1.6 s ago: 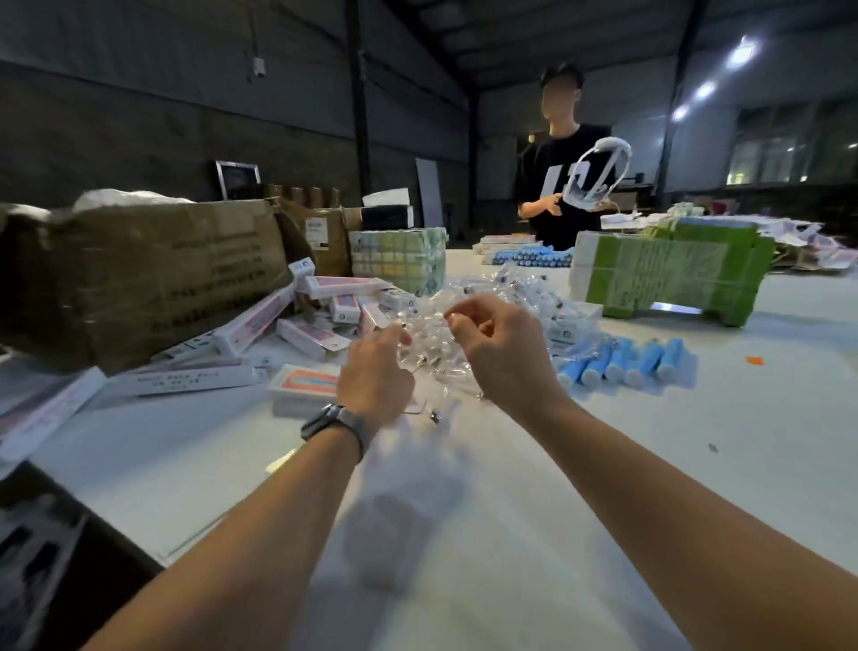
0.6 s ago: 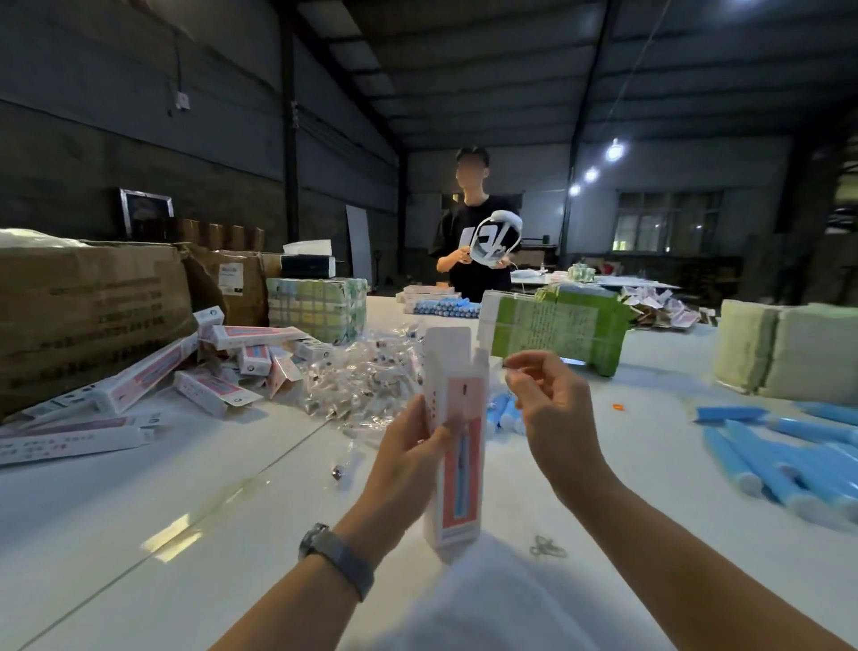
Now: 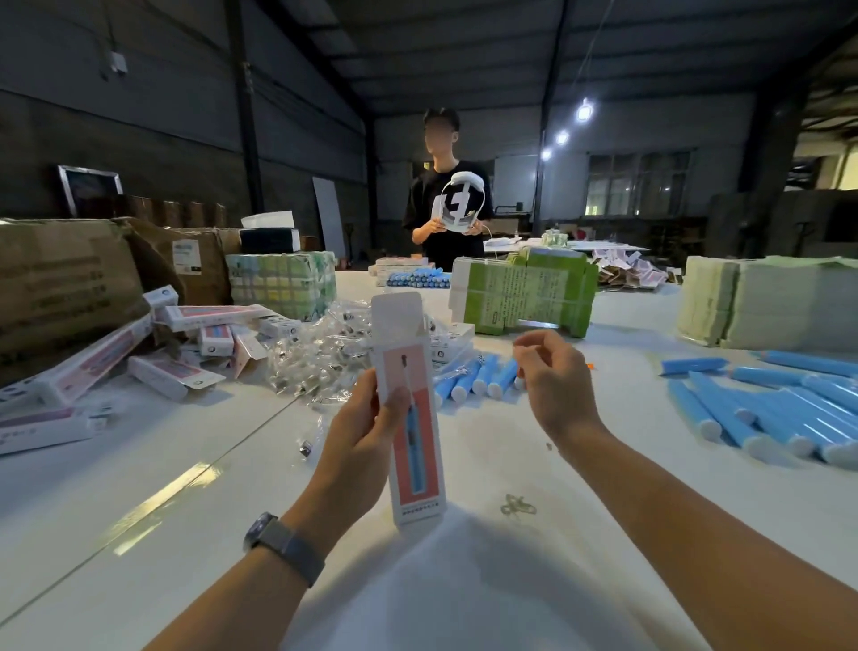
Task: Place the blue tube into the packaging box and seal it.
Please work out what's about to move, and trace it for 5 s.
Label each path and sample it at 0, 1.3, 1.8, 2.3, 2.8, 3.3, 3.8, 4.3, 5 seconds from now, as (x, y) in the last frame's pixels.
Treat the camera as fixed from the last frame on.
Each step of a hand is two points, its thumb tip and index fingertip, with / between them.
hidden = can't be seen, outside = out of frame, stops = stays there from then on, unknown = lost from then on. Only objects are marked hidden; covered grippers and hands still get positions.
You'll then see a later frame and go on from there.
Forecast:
white and pink packaging box: (410, 427) (419, 428) (426, 433) (426, 437) (428, 435) (334, 403) (300, 389) (333, 395) (393, 425)
blue tube: (521, 380) (551, 357) (469, 251) (457, 273) (437, 327) hidden hidden hidden hidden
left hand: (406, 378)/(415, 376) (419, 390)/(416, 381) (425, 400)/(415, 401) (428, 392)/(420, 394) (432, 397)/(416, 398) (333, 358)/(311, 358) (297, 350)/(268, 346) (336, 361)/(305, 358) (402, 393)/(371, 386)
right hand: (520, 345)/(512, 347) (545, 357)/(557, 345) (447, 261)/(521, 154) (427, 283)/(481, 169) (408, 333)/(428, 277) (421, 326)/(418, 314) (347, 456)/(343, 444) (394, 416)/(381, 409) (518, 247)/(531, 220)

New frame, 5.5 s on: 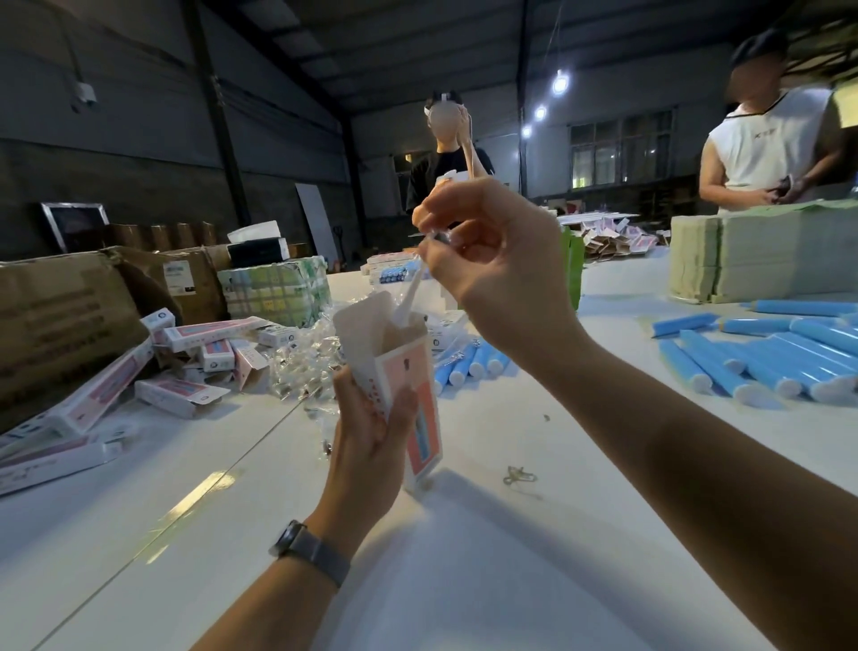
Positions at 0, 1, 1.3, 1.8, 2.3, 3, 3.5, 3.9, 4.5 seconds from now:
white and pink packaging box: (409, 409) (411, 422) (407, 417) (404, 422) stops
left hand: (409, 384)/(383, 373) (408, 384)/(365, 337) (393, 380)/(359, 325) (388, 382)/(366, 327) (391, 379)/(374, 334) (390, 379)/(359, 329) (392, 380)/(374, 334) (379, 366)/(371, 339) (374, 365)/(368, 336)
right hand: (424, 247)/(422, 215) (400, 356)/(375, 332) (410, 339)/(406, 297) (409, 340)/(398, 303) (405, 342)/(397, 324) (407, 341)/(401, 311) (394, 337)/(401, 341) (392, 345)/(391, 342) (387, 342)/(379, 339)

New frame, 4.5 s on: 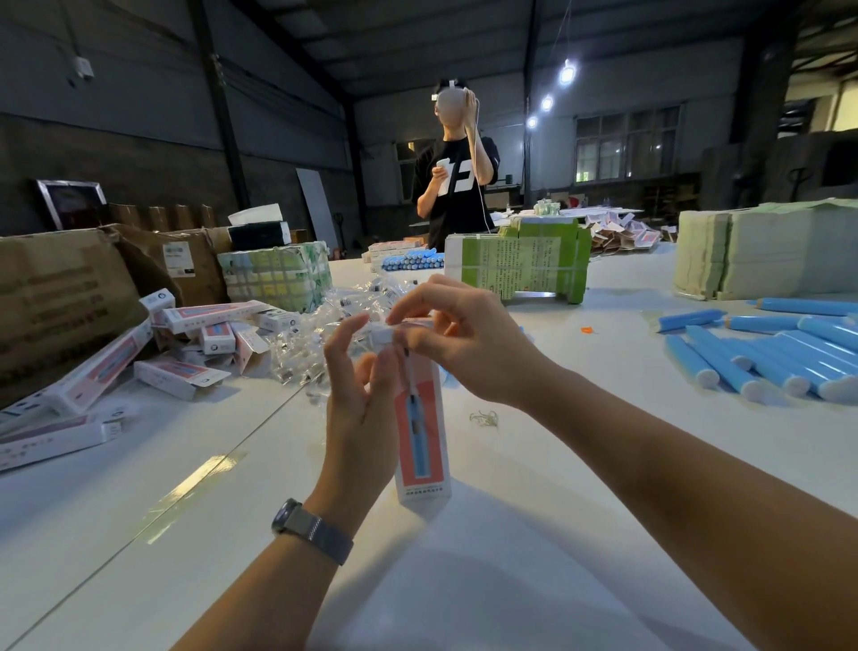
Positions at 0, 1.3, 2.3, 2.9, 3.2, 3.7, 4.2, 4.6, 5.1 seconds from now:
white and pink packaging box: (417, 412) (416, 414) (462, 407) hidden hidden hidden hidden hidden hidden
white and pink packaging box: (44, 444) (44, 444) (44, 444) (44, 444) (44, 444) (44, 444) (44, 444) (27, 457) (132, 442)
left hand: (385, 349)/(379, 319) (380, 351)/(386, 321) (410, 371)/(398, 312) unknown
right hand: (398, 327)/(390, 323) (397, 330)/(378, 314) (413, 367)/(439, 291) unknown

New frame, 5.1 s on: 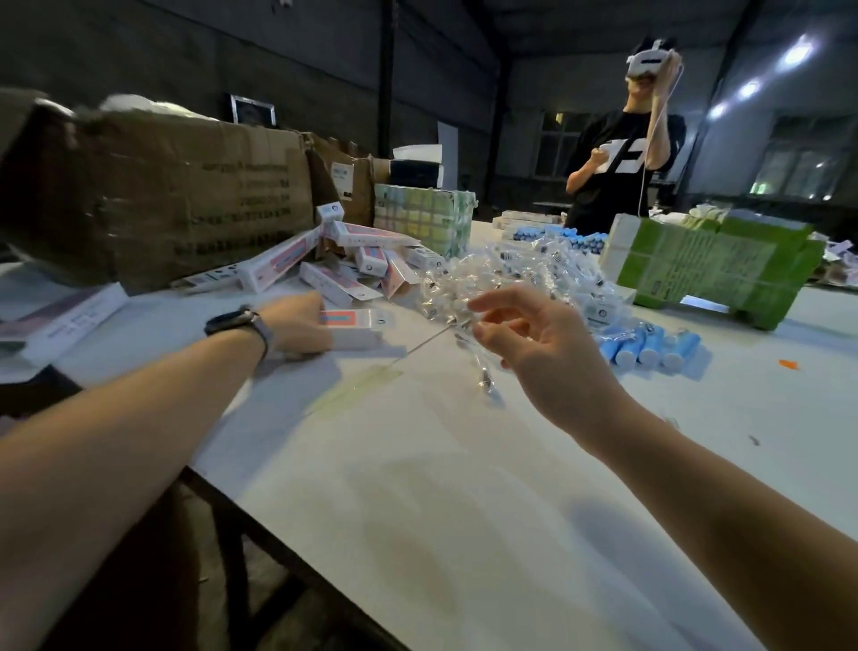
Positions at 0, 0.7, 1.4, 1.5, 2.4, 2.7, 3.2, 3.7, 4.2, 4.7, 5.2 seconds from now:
white and pink packaging box: (322, 329) outside outside outside (779, 347) (819, 352) outside outside (685, 329) (599, 298) (815, 320)
blue tube: (681, 352) hidden hidden hidden (683, 354) (709, 350) (847, 172) (702, 245) hidden hidden hidden
brush head in clear wrapper: hidden hidden hidden hidden hidden hidden hidden hidden hidden (560, 361) (774, 208)
left hand: (327, 337)/(316, 323) (741, 381)/(683, 333) (681, 386)/(699, 336) (672, 378)/(673, 319) (640, 368)/(627, 305) (649, 374)/(632, 311) (676, 404)/(673, 338) (678, 400)/(694, 327) (579, 334)/(577, 293) (541, 317)/(531, 276) (622, 375)/(632, 293)
right hand: (469, 319)/(463, 304) (789, 259)/(786, 239) (740, 262)/(724, 239) (735, 273)/(706, 262) (699, 360)/(705, 347) (716, 347)/(727, 337) outside (702, 261)/(786, 121) (693, 264)/(678, 250) (571, 375)/(558, 362) (765, 227)/(821, 153)

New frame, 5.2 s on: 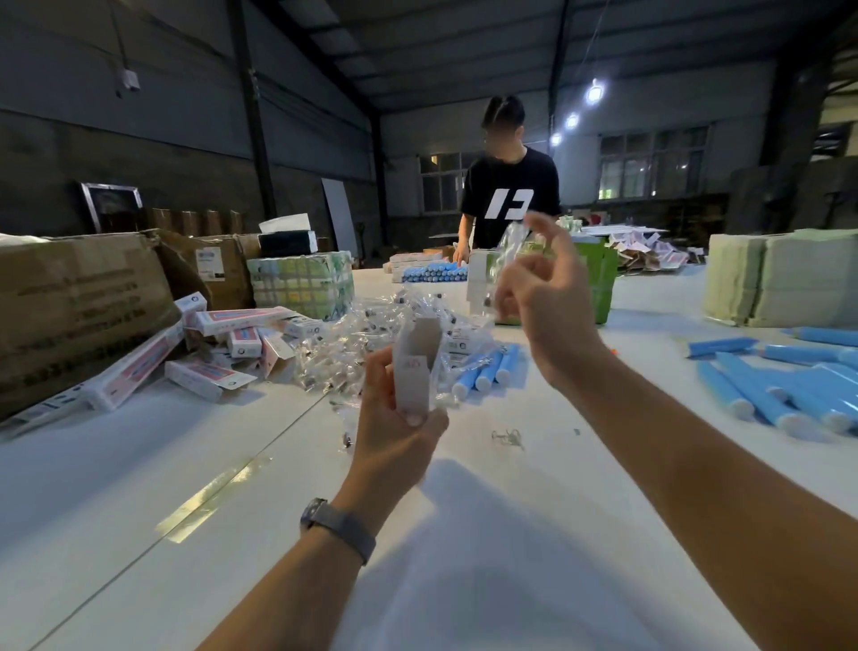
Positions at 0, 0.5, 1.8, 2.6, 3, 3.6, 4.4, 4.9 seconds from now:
white and pink packaging box: (416, 396) (414, 397) (470, 433) (461, 434) (458, 436) (460, 439) stops
brush head in clear wrapper: (504, 262) (417, 326) hidden hidden hidden hidden hidden hidden
left hand: (439, 415)/(422, 348) (444, 407)/(410, 357) (453, 371)/(469, 343) (446, 372)/(436, 347) (443, 374)/(422, 336) (447, 374)/(440, 337) (431, 362)/(441, 348) (437, 366)/(444, 325)
right hand: (502, 277)/(519, 219) (428, 327)/(425, 318) (465, 358)/(485, 326) (461, 359)/(473, 350) (457, 360)/(457, 323) (449, 352)/(449, 344) (442, 353)/(444, 348) (448, 340)/(443, 347)

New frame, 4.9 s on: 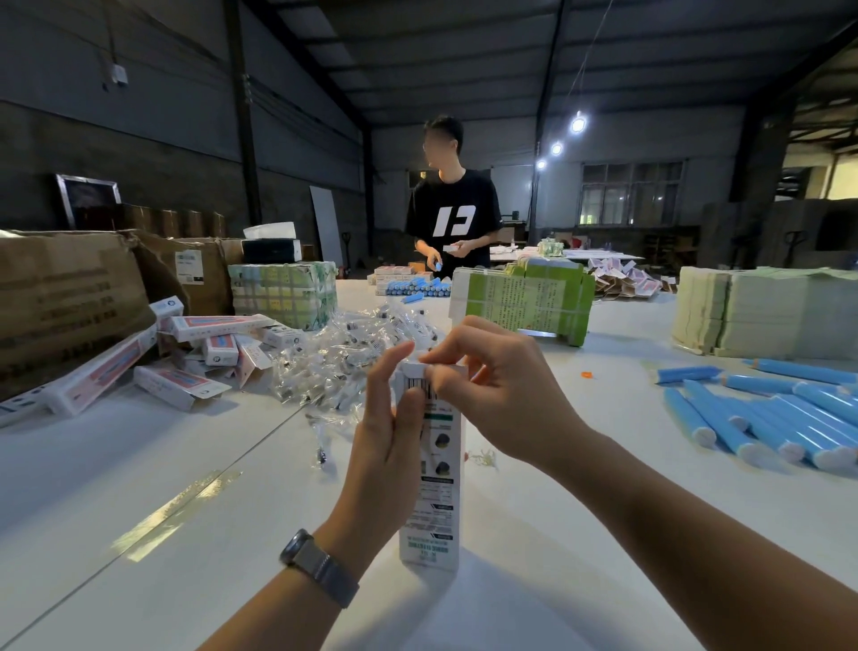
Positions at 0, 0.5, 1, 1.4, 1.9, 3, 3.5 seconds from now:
left hand: (417, 387)/(426, 348) (422, 394)/(428, 352) (428, 393)/(430, 349) (429, 398)/(434, 353) (492, 453)/(429, 345) (486, 447)/(433, 347) (481, 444)/(422, 349)
right hand: (429, 361)/(423, 368) (433, 355)/(428, 367) (431, 359)/(432, 367) (431, 361)/(434, 370) (423, 362)/(447, 373) stops

